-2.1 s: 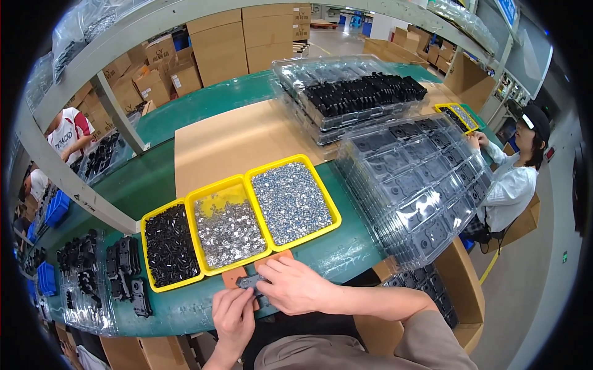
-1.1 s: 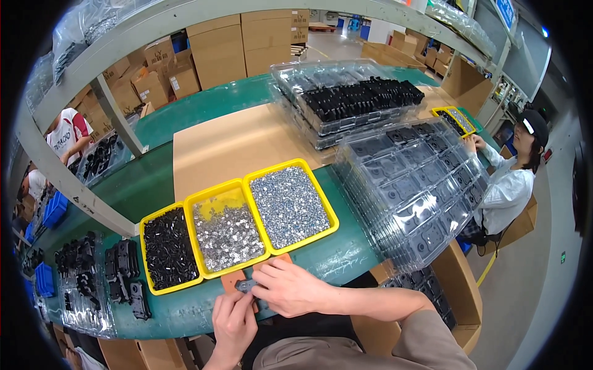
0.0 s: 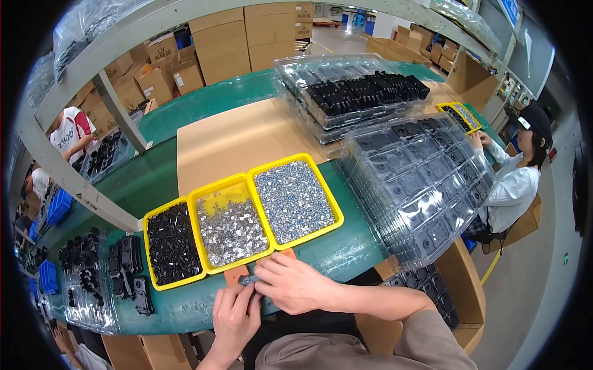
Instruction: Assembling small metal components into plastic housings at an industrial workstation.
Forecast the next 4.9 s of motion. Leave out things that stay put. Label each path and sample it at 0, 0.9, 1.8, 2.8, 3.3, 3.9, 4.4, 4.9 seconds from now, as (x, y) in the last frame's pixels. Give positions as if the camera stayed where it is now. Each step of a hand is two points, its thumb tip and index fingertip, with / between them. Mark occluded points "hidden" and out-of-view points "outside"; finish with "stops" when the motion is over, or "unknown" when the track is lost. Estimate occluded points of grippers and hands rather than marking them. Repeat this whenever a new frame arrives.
black plastic housing plate: (251, 280) (255, 282) (254, 281) (256, 289) (271, 281) (277, 279) (102, 253) hidden
left hand: (252, 300)/(256, 288) (255, 303)/(259, 290) (255, 301)/(258, 288) (246, 289)/(249, 278) (265, 298)/(260, 267) (259, 302)/(259, 266) (103, 262)/(93, 253) (219, 236)/(218, 222)
right hand: (269, 292)/(266, 282) (272, 294)/(266, 284) (271, 291)/(267, 281) (266, 285)/(263, 271) (289, 299)/(284, 266) (290, 300)/(289, 259) (285, 304)/(280, 263) (284, 277)/(277, 252)

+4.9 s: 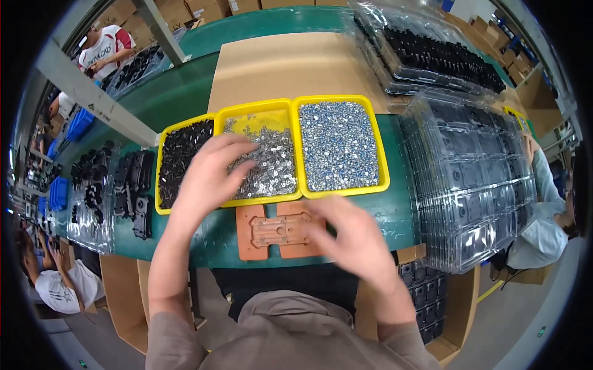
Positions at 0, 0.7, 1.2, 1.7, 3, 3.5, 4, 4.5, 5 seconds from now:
left hand: (247, 163)/(250, 146) (265, 155)/(265, 152) (256, 152)/(256, 150) (307, 144)/(313, 137) (256, 227)/(256, 220) (265, 228)/(267, 223) (263, 229)/(268, 223) (264, 230)/(267, 224) (263, 220)/(266, 206)
right hand: (307, 230)/(309, 199) (286, 162)/(285, 157) (324, 138)/(325, 134) (321, 123)/(323, 112) (322, 166)/(320, 159) (294, 224)/(292, 221) (295, 223)/(294, 220) (306, 227)/(294, 216) (330, 153)/(327, 147)

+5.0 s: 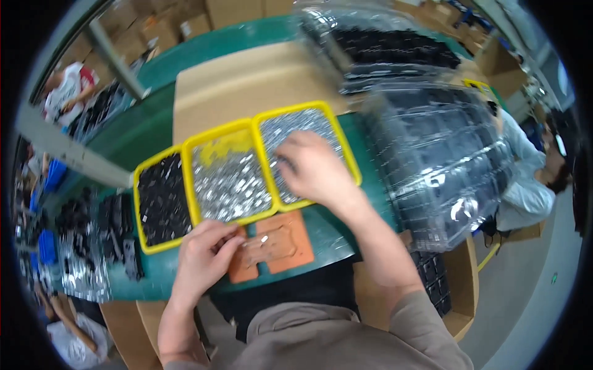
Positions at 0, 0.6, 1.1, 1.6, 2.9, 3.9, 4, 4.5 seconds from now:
left hand: (242, 244)/(242, 230) (276, 167)/(276, 164) (274, 171)/(277, 168) (226, 238)/(228, 232) (250, 265)/(255, 258) (246, 267)/(246, 254) (246, 266)/(246, 253) (242, 269)/(238, 252)
right hand: (291, 166)/(287, 160) (303, 148)/(302, 143) (303, 146)/(300, 138) (313, 144)/(308, 136) (284, 256)/(280, 253) (274, 259)/(268, 248) (274, 259)/(268, 248) (319, 252)/(314, 236)

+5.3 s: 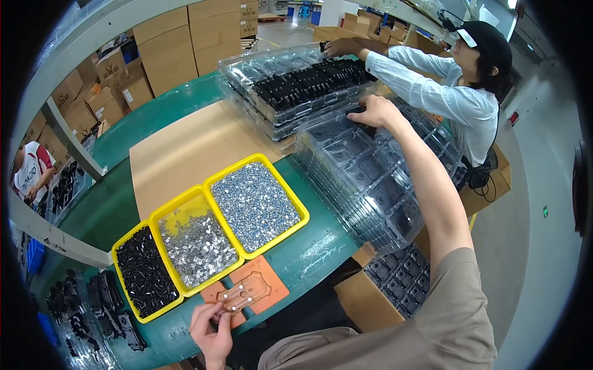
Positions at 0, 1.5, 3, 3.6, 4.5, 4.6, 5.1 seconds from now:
black plastic housing plate: (363, 120) (278, 336) (245, 294) (245, 294) (245, 294) (245, 294) (239, 297)
left hand: (227, 315)/(222, 305) (281, 352)/(267, 330) (196, 251)/(196, 243) (185, 259)/(188, 252) (195, 257)/(197, 251) (199, 257)/(200, 251) (224, 298)/(225, 292)
right hand: (358, 114)/(366, 112) (306, 343)/(281, 332) (206, 237)/(203, 234) (204, 242)/(203, 241) (219, 238)/(212, 236) (216, 232)/(210, 231) (250, 282)/(243, 280)

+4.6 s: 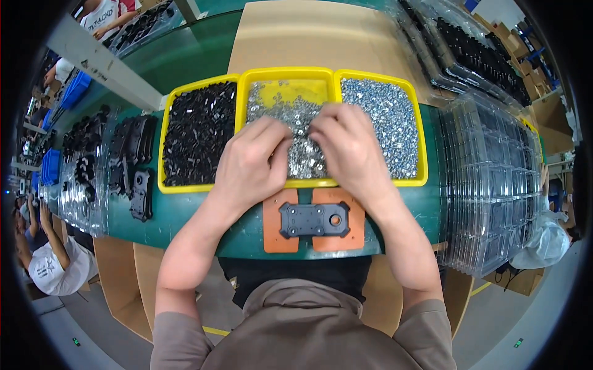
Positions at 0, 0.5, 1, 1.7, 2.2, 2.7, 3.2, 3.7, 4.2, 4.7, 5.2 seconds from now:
left hand: (281, 148)/(288, 141) (283, 209)/(290, 205) (272, 214)/(287, 207) (284, 142)/(288, 137) (273, 145)/(279, 134) (285, 141)/(289, 133) (288, 232)/(294, 226) (289, 238)/(293, 229) (284, 235)/(283, 231) (199, 123)/(199, 117) (188, 131)/(188, 123)
right hand: (321, 131)/(317, 125) (324, 207)/(319, 202) (328, 221)/(321, 213) (304, 140)/(303, 133) (309, 143)/(299, 134) (321, 135)/(319, 130) (325, 232)/(319, 225) (331, 237)/(325, 231) (322, 216)/(310, 204) (228, 121)/(223, 114) (266, 123)/(258, 118)

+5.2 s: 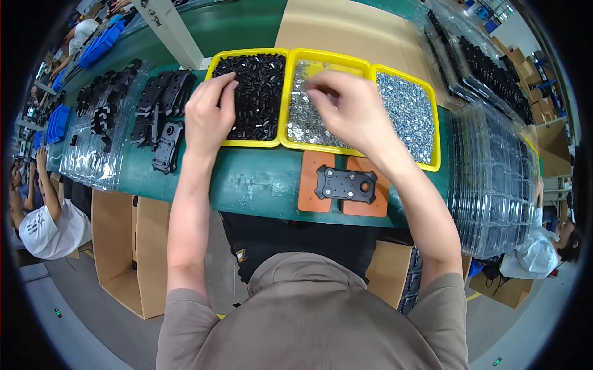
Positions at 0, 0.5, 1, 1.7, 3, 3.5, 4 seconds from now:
black plastic housing plate: (345, 185) (340, 185) (333, 187) (326, 183) (325, 182) (325, 182) (331, 188)
left hand: (233, 89)/(236, 82) (325, 176)/(326, 171) (318, 179)/(319, 174) (311, 178)/(326, 174) (312, 178)/(325, 171) (313, 175)/(325, 166) (319, 187)/(334, 174)
right hand: (317, 93)/(310, 88) (360, 179)/(357, 172) (350, 180)/(349, 171) (328, 194)/(339, 172) (330, 187)/(340, 171) (331, 190)/(340, 171) (339, 195)/(346, 176)

